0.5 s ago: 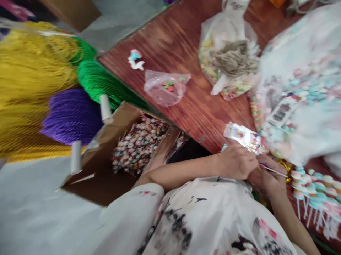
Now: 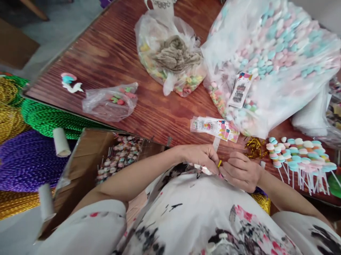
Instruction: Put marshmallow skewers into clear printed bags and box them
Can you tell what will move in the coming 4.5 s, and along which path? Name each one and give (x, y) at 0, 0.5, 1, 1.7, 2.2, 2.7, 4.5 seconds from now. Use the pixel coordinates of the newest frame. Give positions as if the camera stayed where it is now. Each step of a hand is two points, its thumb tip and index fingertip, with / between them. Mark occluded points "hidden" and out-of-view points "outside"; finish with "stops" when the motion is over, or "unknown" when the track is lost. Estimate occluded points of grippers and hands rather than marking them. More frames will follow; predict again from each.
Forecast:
marshmallow skewer in printed bag: (205, 169) (213, 169) (224, 131) (223, 139) (216, 140) hidden hidden
gold twist tie: (220, 164) (221, 141) (223, 117) (225, 123) (218, 140) hidden hidden
left hand: (220, 176)/(212, 175) (221, 179)/(218, 176) (231, 162)/(229, 166) (231, 145)/(227, 141) (204, 137)/(218, 134) (150, 154)/(157, 143) (217, 127)/(216, 128)
right hand: (228, 177)/(223, 177) (224, 171)/(220, 173) (230, 126)/(225, 132) (228, 133)/(222, 134) (218, 146)/(220, 146) (218, 148)/(214, 150) (297, 171)/(293, 168)

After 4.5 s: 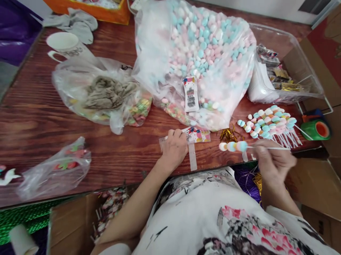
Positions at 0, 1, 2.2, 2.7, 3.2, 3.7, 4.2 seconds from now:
pastel marshmallow skewer: (240, 147) (228, 147) (210, 142) (206, 147) (197, 154) (198, 150) (196, 154)
clear printed bag: (188, 136) (185, 135) (186, 142) (192, 148) (193, 154) (196, 152) (196, 156)
left hand: (185, 139)/(186, 139) (183, 142)/(184, 143) (187, 147)/(187, 147) (199, 151)/(194, 149) (205, 156)/(197, 157) (205, 158)/(202, 151) (205, 160)/(200, 157)
right hand: (255, 149)/(251, 148) (236, 149)/(232, 149) (227, 138)/(224, 139) (221, 146)/(218, 146) (204, 153)/(201, 157) (210, 141)/(210, 143) (202, 148)/(206, 151)

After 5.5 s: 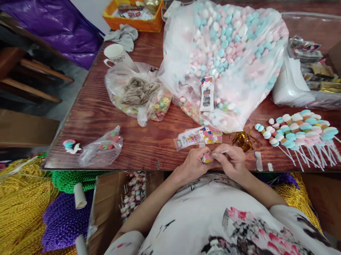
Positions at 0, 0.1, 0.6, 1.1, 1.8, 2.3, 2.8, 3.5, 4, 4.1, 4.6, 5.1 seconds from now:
pastel marshmallow skewer: (207, 157) (207, 157) (203, 151) (200, 162) (187, 182) (212, 163) (232, 163) (220, 147) (193, 151) (193, 152) (208, 157) (207, 158)
clear printed bag: (206, 158) (206, 157) (202, 152) (199, 163) (185, 183) (211, 163) (231, 163) (218, 148) (192, 153) (192, 154) (206, 159) (205, 160)
gold twist tie: hidden hidden hidden hidden hidden hidden hidden hidden hidden hidden (251, 137) (220, 143)
left hand: (217, 162)/(208, 162) (218, 162)/(208, 162) (205, 147)/(206, 146) (204, 150)/(206, 156) (207, 174)/(199, 179) (208, 166)/(211, 166) (236, 168)/(234, 169) (216, 152)/(219, 151) (196, 147)/(196, 145) (197, 148)/(197, 145) (215, 153)/(214, 152) (213, 149)/(213, 150)
right hand: (215, 156)/(214, 158) (211, 154)/(211, 158) (210, 149)/(210, 139) (208, 147)/(207, 151) (209, 166)/(205, 166) (217, 164)/(213, 162) (235, 166)/(237, 166) (262, 143)/(259, 143) (260, 138)/(257, 137) (259, 138)/(255, 137) (252, 137)/(249, 136) (223, 143)/(215, 143)

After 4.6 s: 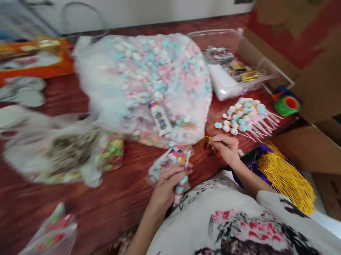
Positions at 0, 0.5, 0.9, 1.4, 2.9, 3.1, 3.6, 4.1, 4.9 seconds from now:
pastel marshmallow skewer: (182, 183) (180, 185) (166, 197) (180, 201) (175, 179) (171, 183) (173, 183) (179, 184) (179, 226)
clear printed bag: (181, 186) (179, 188) (166, 201) (179, 204) (175, 180) (171, 184) (172, 184) (178, 185) (177, 227)
gold twist tie: (211, 142) (188, 162) (196, 153) (187, 178) (177, 178) (172, 181) (177, 180) (178, 182) (193, 207)
left hand: (186, 175)/(187, 173) (181, 174)/(184, 173) (165, 186)/(171, 186) (182, 187)/(186, 185) (176, 181)/(182, 181) (175, 183)/(182, 182) (174, 183)/(178, 187) (181, 185)/(179, 195) (195, 229)/(193, 221)
right hand: (212, 142)/(209, 143) (190, 160)/(183, 165) (199, 152)/(195, 154) (189, 169)/(173, 173) (186, 174)/(177, 178) (178, 181)/(169, 186) (182, 181)/(181, 176) (182, 183)/(184, 184) (201, 218)/(198, 215)

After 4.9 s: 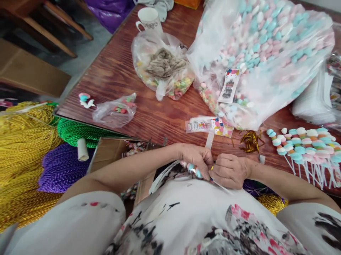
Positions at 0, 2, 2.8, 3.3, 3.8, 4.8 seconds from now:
pastel marshmallow skewer: hidden hidden hidden (299, 143) (266, 154) (254, 131)
left hand: (207, 183)/(204, 177) (153, 153)/(157, 149) (210, 126)/(212, 126) (211, 125)/(212, 125) (208, 122)/(209, 125) (209, 127)/(203, 128)
right hand: (215, 180)/(212, 177) (271, 149)/(266, 146) (300, 166)/(297, 165) (307, 146)/(305, 145) (281, 158)/(276, 160) (284, 137)/(281, 139)

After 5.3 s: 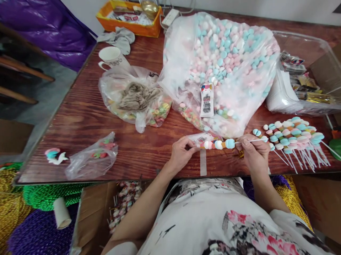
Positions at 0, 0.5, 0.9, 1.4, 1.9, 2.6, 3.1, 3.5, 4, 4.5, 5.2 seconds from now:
pastel marshmallow skewer: (223, 145) (216, 149) (217, 147) (215, 150) (211, 151) (211, 151) (206, 156) (208, 159) (204, 162) (204, 165) (208, 170)
clear printed bag: (200, 145) (202, 148) (204, 148) (202, 154) (202, 154) (202, 154) (200, 160) (204, 165) (202, 165) (203, 166) (206, 171)
left hand: (199, 147)/(193, 150) (200, 152)/(196, 156) (206, 155)/(207, 145) (211, 163)/(208, 155) (212, 165)/(206, 158) (211, 160)/(205, 156) (214, 172)/(205, 165) (217, 183)/(204, 172) (215, 177)/(209, 168) (215, 175)/(204, 173) (209, 164)/(206, 171)
right hand: (242, 142)/(241, 145) (235, 145)/(232, 147) (237, 144)/(234, 145) (231, 143)/(229, 144) (222, 143)/(222, 148) (222, 143)/(225, 153) (215, 147)/(216, 150) (212, 150)/(214, 154) (203, 159)/(206, 164) (209, 158)/(209, 163) (212, 159)/(211, 165)

